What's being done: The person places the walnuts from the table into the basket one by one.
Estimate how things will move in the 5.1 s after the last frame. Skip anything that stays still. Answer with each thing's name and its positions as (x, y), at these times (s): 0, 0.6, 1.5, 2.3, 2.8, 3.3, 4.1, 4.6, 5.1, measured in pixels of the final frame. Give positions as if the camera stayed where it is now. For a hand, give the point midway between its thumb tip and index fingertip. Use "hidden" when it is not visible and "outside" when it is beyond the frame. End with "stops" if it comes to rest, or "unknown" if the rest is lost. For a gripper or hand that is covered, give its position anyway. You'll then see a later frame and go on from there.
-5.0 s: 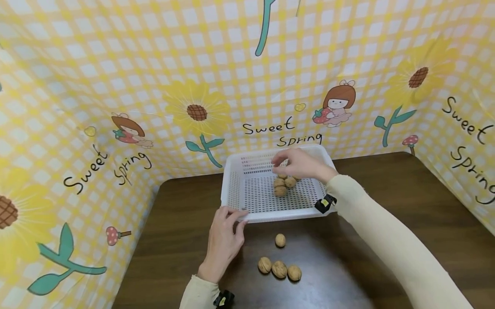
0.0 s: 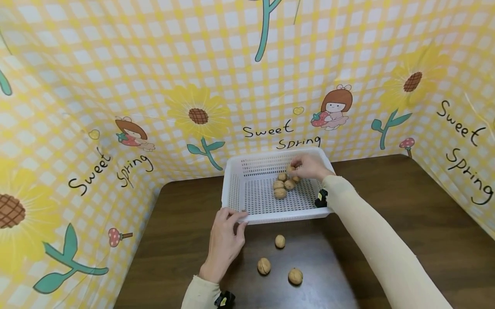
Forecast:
walnut: (295, 276) (295, 276) (295, 276) (294, 276) (295, 276) (295, 276) (299, 251) (302, 193) (291, 188)
right hand: (281, 168) (279, 171) (277, 200) (282, 274) (285, 276) (286, 276) (291, 252) (295, 194) (285, 188)

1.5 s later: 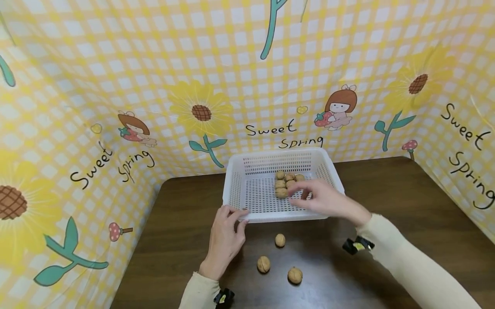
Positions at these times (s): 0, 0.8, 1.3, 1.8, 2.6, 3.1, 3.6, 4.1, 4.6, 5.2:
walnut: (295, 276) (294, 275) (295, 275) (295, 275) (300, 250) (304, 192) (293, 187) (292, 186) (294, 189) (295, 190)
right hand: (279, 199) (282, 272) (284, 275) (285, 275) (291, 251) (296, 194) (286, 187) stops

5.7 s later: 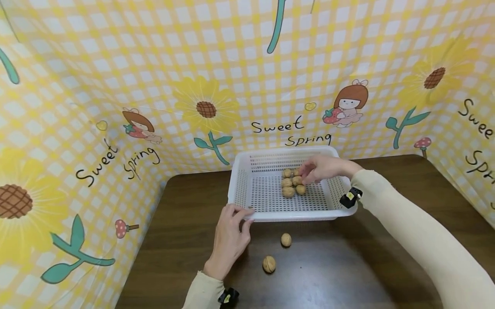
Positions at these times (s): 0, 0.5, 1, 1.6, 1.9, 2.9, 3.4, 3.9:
walnut: (269, 264) (269, 264) (269, 265) (268, 275) (268, 274) (277, 259) (288, 224) (301, 185)
right hand: (292, 179) (275, 213) (260, 262) (257, 274) (258, 273) (266, 259) (277, 223) (290, 184)

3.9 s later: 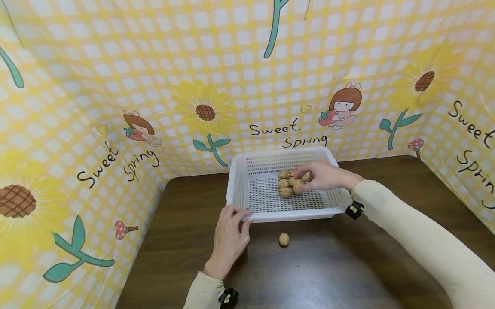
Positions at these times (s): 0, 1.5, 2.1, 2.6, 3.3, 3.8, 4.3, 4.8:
small walnut: (284, 239) (284, 239) (284, 239) (284, 239) (284, 243) (286, 245) (291, 244) (295, 189)
right hand: (287, 184) (296, 188) (285, 203) (279, 237) (273, 243) (275, 244) (281, 245) (286, 191)

